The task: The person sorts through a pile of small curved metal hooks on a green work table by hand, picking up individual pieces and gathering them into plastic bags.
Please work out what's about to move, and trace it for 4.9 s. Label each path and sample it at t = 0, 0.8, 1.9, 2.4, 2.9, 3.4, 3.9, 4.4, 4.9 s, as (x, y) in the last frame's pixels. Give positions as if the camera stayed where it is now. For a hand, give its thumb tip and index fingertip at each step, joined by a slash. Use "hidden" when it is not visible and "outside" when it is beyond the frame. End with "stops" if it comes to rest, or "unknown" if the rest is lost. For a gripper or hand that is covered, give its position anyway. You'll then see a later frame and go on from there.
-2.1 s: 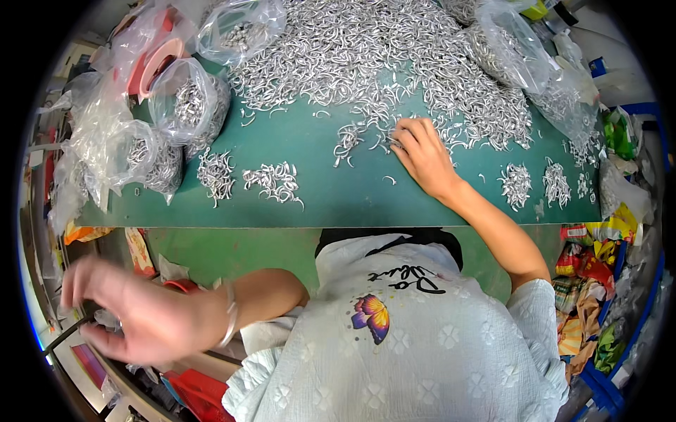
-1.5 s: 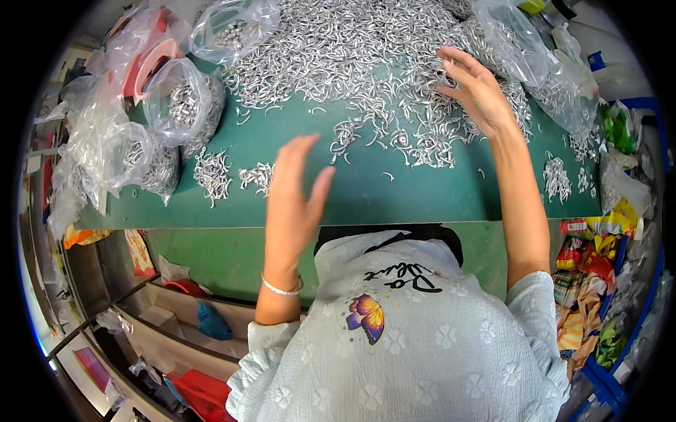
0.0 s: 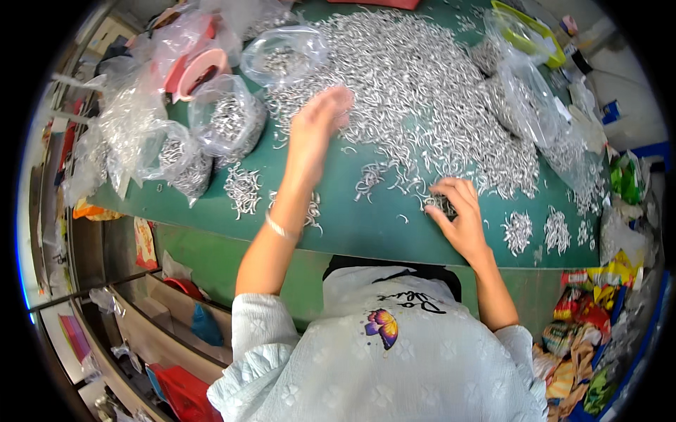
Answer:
left hand: (339, 104)/(341, 88) (366, 174)/(371, 154) (397, 245)/(403, 236) (399, 247)/(403, 236) (403, 245)/(410, 228) (397, 246)/(402, 232) (391, 245)/(399, 234) (387, 249)/(399, 235) (385, 252)/(399, 237)
right hand: (429, 211)/(434, 190) (424, 192)/(428, 187) (415, 220)/(418, 214) (413, 220)/(418, 217) (417, 202)/(419, 194) (413, 209)/(417, 209) (406, 189)/(412, 185) (381, 194)/(379, 186) (400, 191)/(401, 185)

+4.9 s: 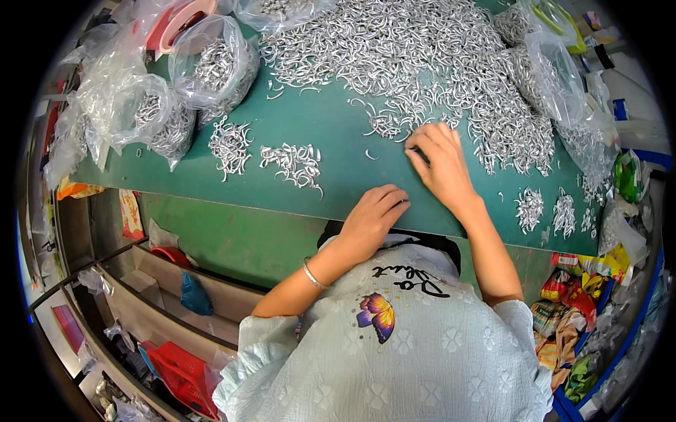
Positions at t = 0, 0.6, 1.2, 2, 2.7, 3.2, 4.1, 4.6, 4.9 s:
left hand: (390, 219)/(407, 203) (391, 219)/(406, 204) (409, 215)/(411, 193) (380, 209)/(390, 196) (371, 190)/(378, 177) (370, 125)/(373, 113) (402, 199)/(407, 182) (364, 187)/(365, 167) (365, 197)/(356, 166)
right hand: (410, 153)/(412, 146) (390, 172)/(392, 162) (415, 156)/(414, 148) (426, 169)/(427, 158) (414, 130)/(418, 118) (411, 123)/(409, 99) (419, 146)/(421, 139) (411, 172)/(412, 166) (426, 165)/(429, 153)

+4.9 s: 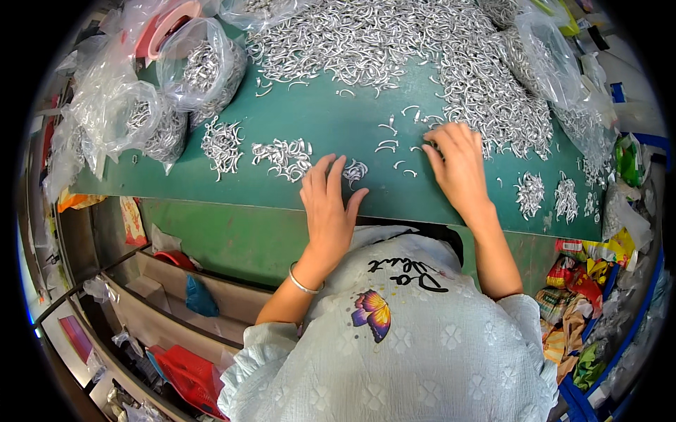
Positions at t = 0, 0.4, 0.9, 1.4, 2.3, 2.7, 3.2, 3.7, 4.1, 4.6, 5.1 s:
left hand: (360, 189)/(348, 158) (361, 186)/(363, 163) (367, 192)/(363, 171) (359, 192)/(353, 171) (375, 185)/(380, 170) (366, 183)/(372, 169) (433, 209)/(440, 187) (418, 207)/(422, 186) (430, 208)/(439, 184) (418, 204)/(430, 194) (405, 213)/(416, 202)
right hand: (420, 153)/(423, 141) (384, 187)/(383, 176) (397, 177)/(400, 171) (376, 175)/(378, 164) (443, 179)/(450, 176) (420, 187)/(423, 177) (411, 140)/(409, 123) (438, 191)/(439, 183) (458, 181)/(464, 163) (430, 172)/(435, 161) (383, 175)/(383, 165)

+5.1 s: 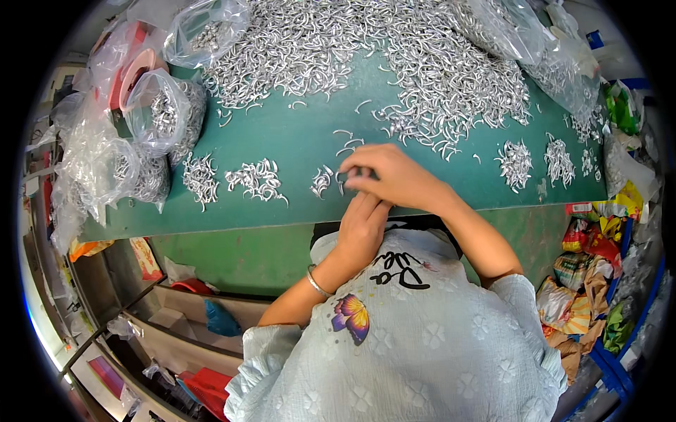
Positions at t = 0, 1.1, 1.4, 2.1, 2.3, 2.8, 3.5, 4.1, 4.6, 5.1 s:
small cluster of silver hooks: hidden hidden hidden (381, 196) (383, 195) (387, 191) (388, 179) (393, 180) stops
left hand: (385, 209)/(392, 196) (392, 202)/(403, 181) (399, 199)/(409, 180) (390, 204)/(381, 174) (395, 201)/(396, 174) (390, 206)/(390, 182) (391, 199)/(400, 176) (349, 196)/(347, 177) (352, 196)/(353, 184) (348, 186)/(344, 172)
right hand: (353, 176)/(351, 167) (413, 132)/(413, 125) (396, 131)/(398, 124) (389, 188)/(391, 179) (397, 124)/(405, 120) (403, 166)/(407, 159) (402, 130)/(403, 126) (362, 169)/(363, 165) (401, 128)/(403, 123) (380, 129)/(385, 122)

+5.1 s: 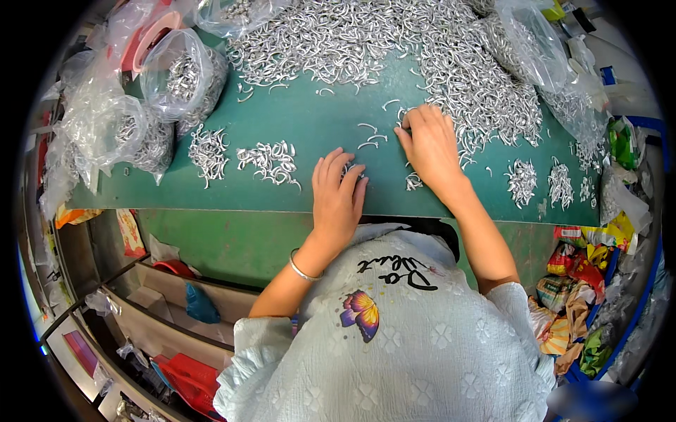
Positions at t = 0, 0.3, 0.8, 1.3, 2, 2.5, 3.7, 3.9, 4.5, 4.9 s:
bunch of curved silver hooks: (348, 169) (347, 171) (353, 174) (359, 178) (337, 171) (323, 167) (323, 167) (323, 167) (327, 164) (330, 162)
left hand: (361, 181)/(361, 167) (356, 184)/(357, 174) (371, 189)/(360, 160) (365, 182)/(360, 168) (359, 176)/(361, 168) (365, 166)/(368, 148) (380, 153)/(387, 139) (366, 150)/(371, 129) (358, 176)/(363, 159) (345, 175)/(344, 165)
right hand: (400, 130)/(407, 124) (406, 147)/(412, 145) (380, 171)/(384, 166) (383, 162)/(386, 160) (406, 129)/(409, 117) (440, 144)/(440, 131) (410, 146)/(411, 141) (408, 146)/(407, 142) (423, 153)/(429, 138) (474, 153)/(481, 140)

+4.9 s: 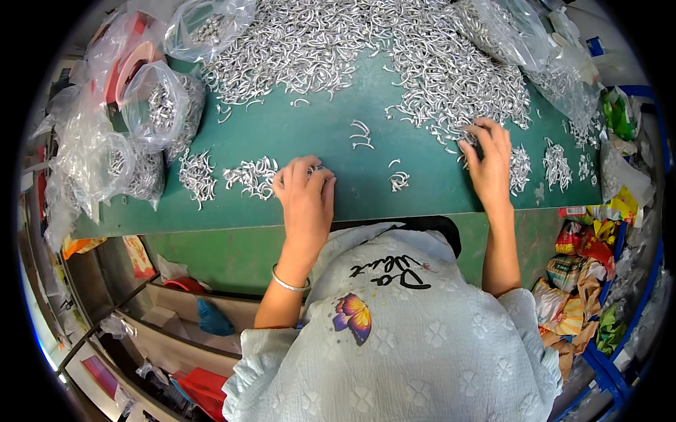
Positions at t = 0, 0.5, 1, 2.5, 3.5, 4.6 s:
left hand: (331, 181)/(329, 172) (353, 175)/(351, 157) (368, 174)/(373, 153) (344, 181)/(347, 165) (349, 184)/(349, 174) (377, 156)/(380, 140)
right hand: (462, 144)/(467, 129) (474, 125)/(477, 118) (405, 160)/(414, 156) (385, 150)/(386, 141) (411, 135)/(411, 120) (414, 172)/(412, 154)

